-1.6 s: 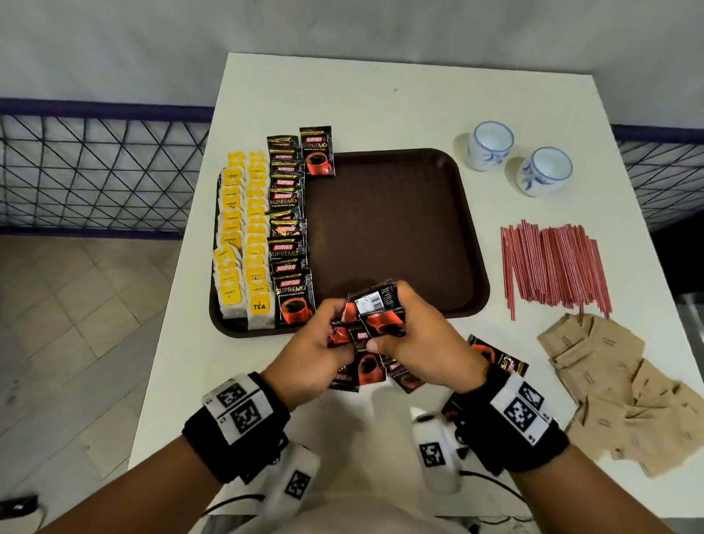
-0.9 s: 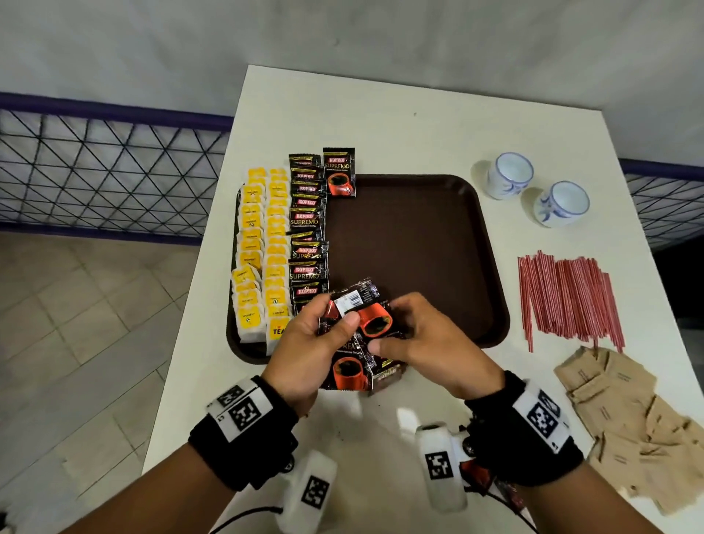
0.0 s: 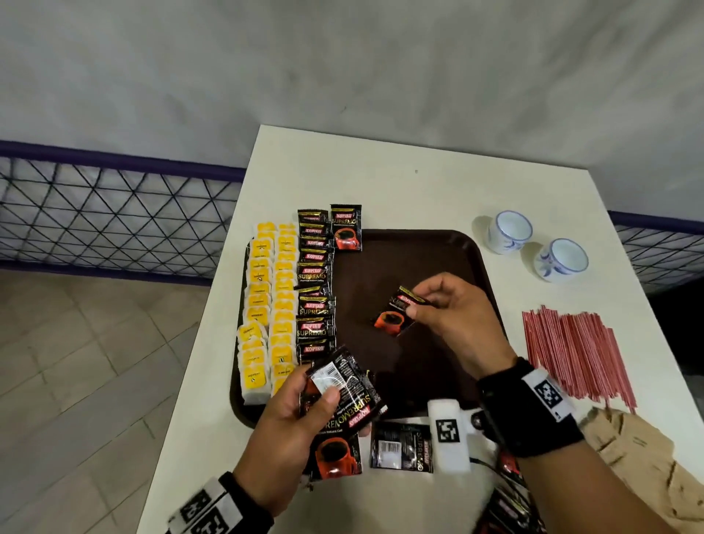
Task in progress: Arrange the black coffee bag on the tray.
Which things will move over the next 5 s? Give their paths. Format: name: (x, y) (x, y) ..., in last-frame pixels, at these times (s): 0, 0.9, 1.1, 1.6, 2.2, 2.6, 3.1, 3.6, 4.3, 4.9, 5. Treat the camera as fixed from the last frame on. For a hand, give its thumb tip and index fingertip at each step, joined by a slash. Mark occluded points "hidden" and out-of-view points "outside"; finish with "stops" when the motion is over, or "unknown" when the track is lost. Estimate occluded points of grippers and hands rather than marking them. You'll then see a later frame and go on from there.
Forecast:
black coffee sachet: (400, 310) (349, 240) (341, 235) (336, 232) (335, 231) (325, 209) stops
black coffee sachet: (345, 391) (300, 326) (298, 325) (304, 328) (305, 324) (308, 305) (338, 280) (361, 262) (343, 253) stops
black coffee sachet: hidden hidden hidden hidden hidden hidden (300, 290) (305, 299) (306, 304) (308, 309) (309, 309)
black coffee sachet: (334, 451) (297, 396) (296, 396) (301, 399) (302, 395) (305, 373) (316, 344) (303, 350) (302, 357) (305, 363) (306, 363)
left hand: (336, 392)/(342, 366) (307, 343)/(304, 314) (305, 344)/(303, 313) (308, 349)/(307, 317) (306, 341)/(304, 314) (310, 319)/(311, 296) (315, 298)/(319, 286) (302, 308)/(306, 294) (305, 308)/(303, 294) (306, 319)/(309, 302) (305, 317)/(309, 302)
right hand: (408, 314)/(416, 297) (371, 237)/(375, 232) (366, 237)/(369, 231) (362, 226)/(366, 221) (362, 225)/(367, 220) (354, 258)/(355, 253) (366, 304)/(353, 296) (373, 259)/(379, 259) (361, 251)/(365, 248) stops

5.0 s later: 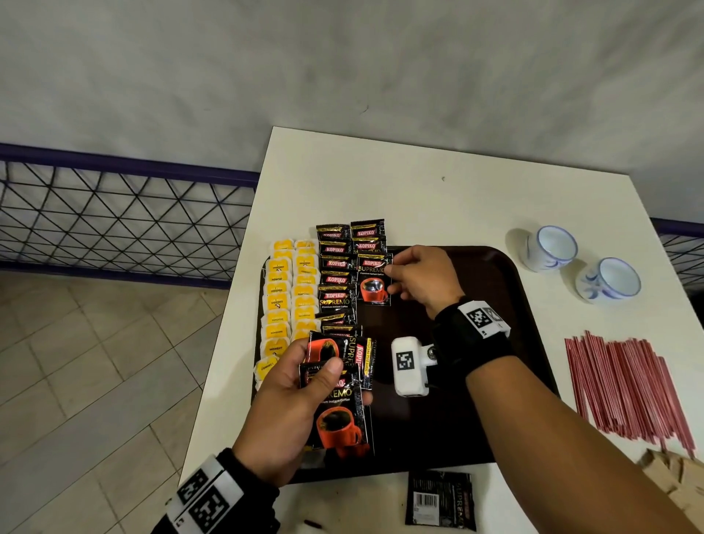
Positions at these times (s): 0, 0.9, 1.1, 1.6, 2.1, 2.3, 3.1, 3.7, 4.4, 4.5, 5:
black coffee sachet: (374, 279) (374, 263) stops
black coffee sachet: (340, 352) (373, 301) (400, 287) (382, 294) (373, 291) (373, 292) (372, 278) stops
black coffee sachet: hidden (339, 351) (329, 353) (329, 355) (330, 356) (327, 356) (347, 342) (393, 313) (375, 309) (374, 309) (374, 299)
left hand: (334, 359)/(337, 340) (331, 351)/(340, 322) (325, 354)/(333, 325) (325, 359)/(334, 329) (327, 364)/(338, 335) (326, 364)/(335, 334) (337, 357)/(332, 305) (332, 371)/(342, 338) (332, 373)/(343, 345) (332, 371)/(342, 343) (330, 356)/(343, 328)
right hand: (389, 268)/(394, 264) (390, 305)/(398, 299) (416, 283)/(407, 277) (394, 282)/(400, 275) (386, 275)/(383, 269) (388, 272)/(382, 268) (357, 333)/(361, 327) (411, 299)/(418, 296) (393, 292)/(394, 293) stops

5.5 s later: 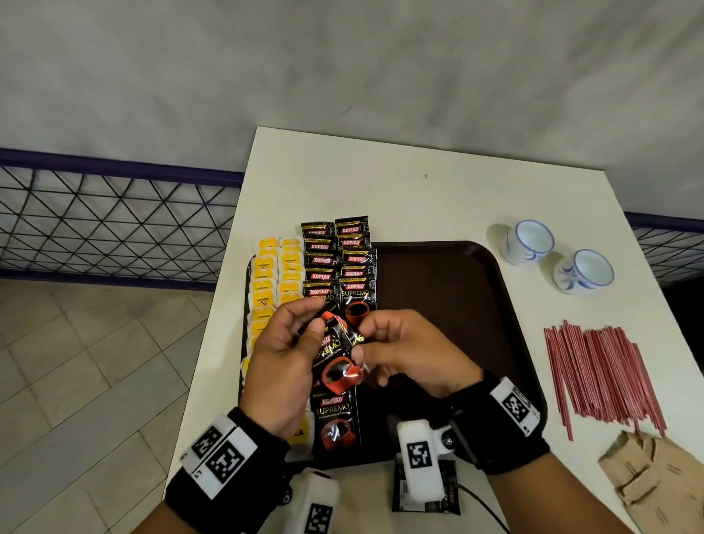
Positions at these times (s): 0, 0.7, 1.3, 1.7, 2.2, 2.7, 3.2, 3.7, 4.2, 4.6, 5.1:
black coffee sachet: (343, 328) (379, 303) (369, 320) (360, 319) (358, 306) stops
black coffee sachet: (338, 366) (341, 375) (331, 381) (338, 378) (337, 376) (363, 352) (368, 337) stops
black coffee sachet: (427, 490) (427, 490) (427, 490) (427, 490) (427, 490) (427, 490) (427, 490) (427, 490) (427, 490) (427, 490) (438, 480)
bunch of black coffee sachets: hidden hidden hidden hidden hidden hidden hidden hidden outside outside (445, 527)
left hand: (318, 325)/(324, 302) (315, 351)/(320, 339) (310, 349)/(316, 343) (314, 360)/(326, 343) (322, 354)/(322, 346) (333, 343)/(334, 331) (318, 386)/(322, 379) (411, 492)/(422, 476) outside outside/(540, 527) outside/(455, 486)
right hand: (351, 354)/(356, 344) (394, 307)/(402, 298) (384, 305)/(383, 300) (375, 301)/(375, 294) (378, 300)/(379, 296) (377, 348)/(381, 341) (380, 335)/(387, 329) (509, 429)/(512, 421) (603, 514)/(614, 504) outside outside

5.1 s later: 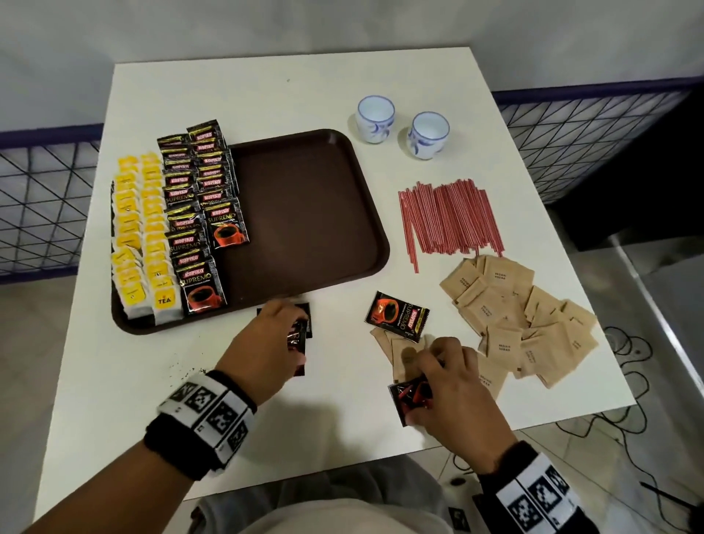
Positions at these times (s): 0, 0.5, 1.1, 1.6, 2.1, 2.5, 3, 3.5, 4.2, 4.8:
black coffee sachet: (295, 317) (304, 342) hidden hidden hidden hidden hidden hidden hidden hidden
black coffee sachet: (397, 315) (397, 315) (385, 317) (341, 295) hidden hidden hidden hidden hidden hidden
bunch of black coffee sachets: (296, 345) (295, 349) (293, 341) (280, 307) (247, 315) (203, 308) (146, 284) (180, 297) (156, 280) (160, 281)
bunch of black coffee sachets: (412, 397) (419, 382) (412, 324) (390, 293) (321, 293) (285, 294) hidden hidden hidden hidden
black coffee sachet: hidden hidden hidden hidden hidden hidden (181, 214) (110, 224) (170, 207) (171, 225)
black coffee sachet: hidden hidden hidden hidden hidden hidden (145, 266) (193, 300) (168, 282) (170, 287)
left hand: (304, 358)/(306, 317) (300, 359)/(290, 319) (299, 345)/(292, 323) (263, 311)/(290, 316) (254, 293)/(250, 316) (191, 274)/(211, 282) (107, 264)/(135, 281) (178, 275)/(188, 281) (140, 268)/(153, 273) (143, 276)/(154, 278)
right hand: (409, 426)/(410, 370) (413, 400)/(410, 376) (407, 324)/(407, 312) (369, 299)/(372, 286) (269, 299)/(260, 273) (227, 276)/(220, 275) (256, 235)/(259, 216) (204, 247)/(205, 244) (256, 225)/(249, 216) (247, 229)/(245, 223)

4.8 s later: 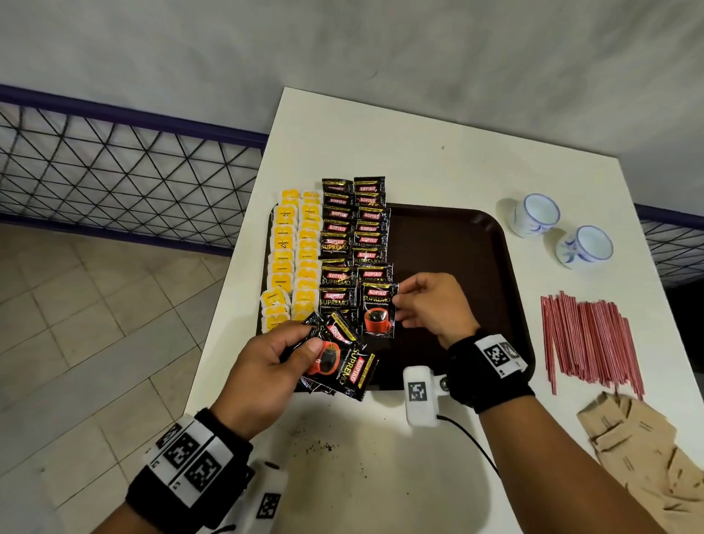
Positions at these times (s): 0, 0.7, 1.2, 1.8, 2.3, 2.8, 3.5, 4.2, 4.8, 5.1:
bunch of black coffee sachets: (332, 352) (335, 351) (320, 312) (309, 324) (308, 328) (311, 335) (310, 336) (314, 338) stops
black coffee sachet: (378, 309) (373, 308) (380, 290) stops
black coffee sachet: (342, 363) (346, 356) (350, 319) (411, 324) (388, 340) (383, 336) (381, 319) (370, 324) stops
black coffee sachet: hidden hidden hidden (316, 313) (314, 319) (317, 326) stops
left hand: (315, 341)/(329, 349) (321, 333)/(333, 335) (325, 301)/(328, 303) (303, 307)/(313, 307) (304, 311)/(311, 308) (308, 317)/(315, 314) (306, 320)/(315, 316) (308, 320)/(316, 316) (313, 319)/(320, 316) (315, 319)/(322, 314)
right hand: (395, 300)/(397, 295) (394, 293)/(397, 294) (362, 329)/(370, 321) (424, 322)/(424, 312) (403, 333)/(400, 330) (399, 323)/(398, 308) (396, 307)/(393, 295) (387, 302)/(389, 290) (378, 304)/(390, 299) (382, 301)/(388, 292)

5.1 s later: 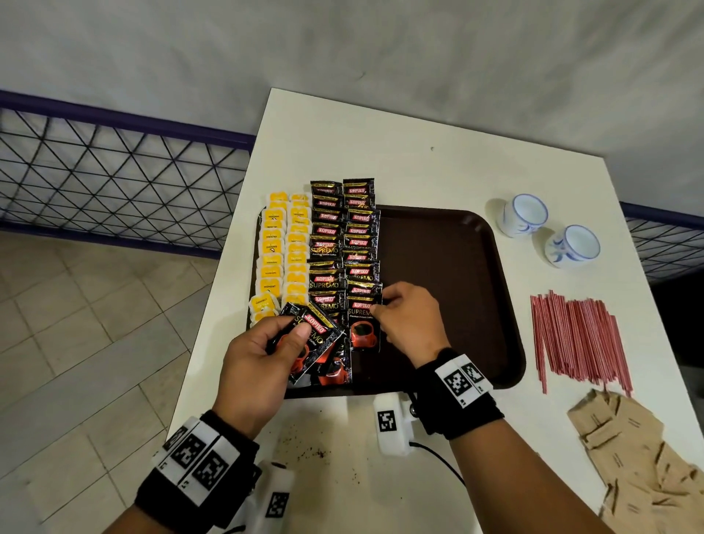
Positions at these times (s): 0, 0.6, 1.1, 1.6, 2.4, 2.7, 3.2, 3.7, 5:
bunch of black coffee sachets: (307, 342) (308, 342) (308, 342) (308, 343) (309, 341) (311, 340) (321, 328) (310, 328) (316, 333)
black coffee sachet: (363, 323) (360, 328) (360, 326) (360, 328) (360, 320) (361, 321) (361, 314) (362, 305) (362, 305)
black coffee sachet: (311, 334) (313, 332) (313, 333) (313, 334) (315, 333) (315, 331) (336, 317) (385, 340) (365, 335)
left hand: (304, 325)/(311, 319) (305, 323)/(314, 319) (305, 323)/(313, 321) (305, 323)/(312, 320) (306, 324)/(313, 322) (308, 323)/(315, 321) (323, 310)/(329, 304) (285, 335)/(305, 314) (298, 341)/(315, 326)
right hand: (373, 304)/(378, 295) (373, 301)/(379, 297) (368, 310)/(377, 301) (363, 304)/(377, 302) (379, 302)/(376, 297) (382, 303)/(380, 299) (346, 321)/(352, 308) (404, 323)/(397, 318) (382, 311)/(388, 306)

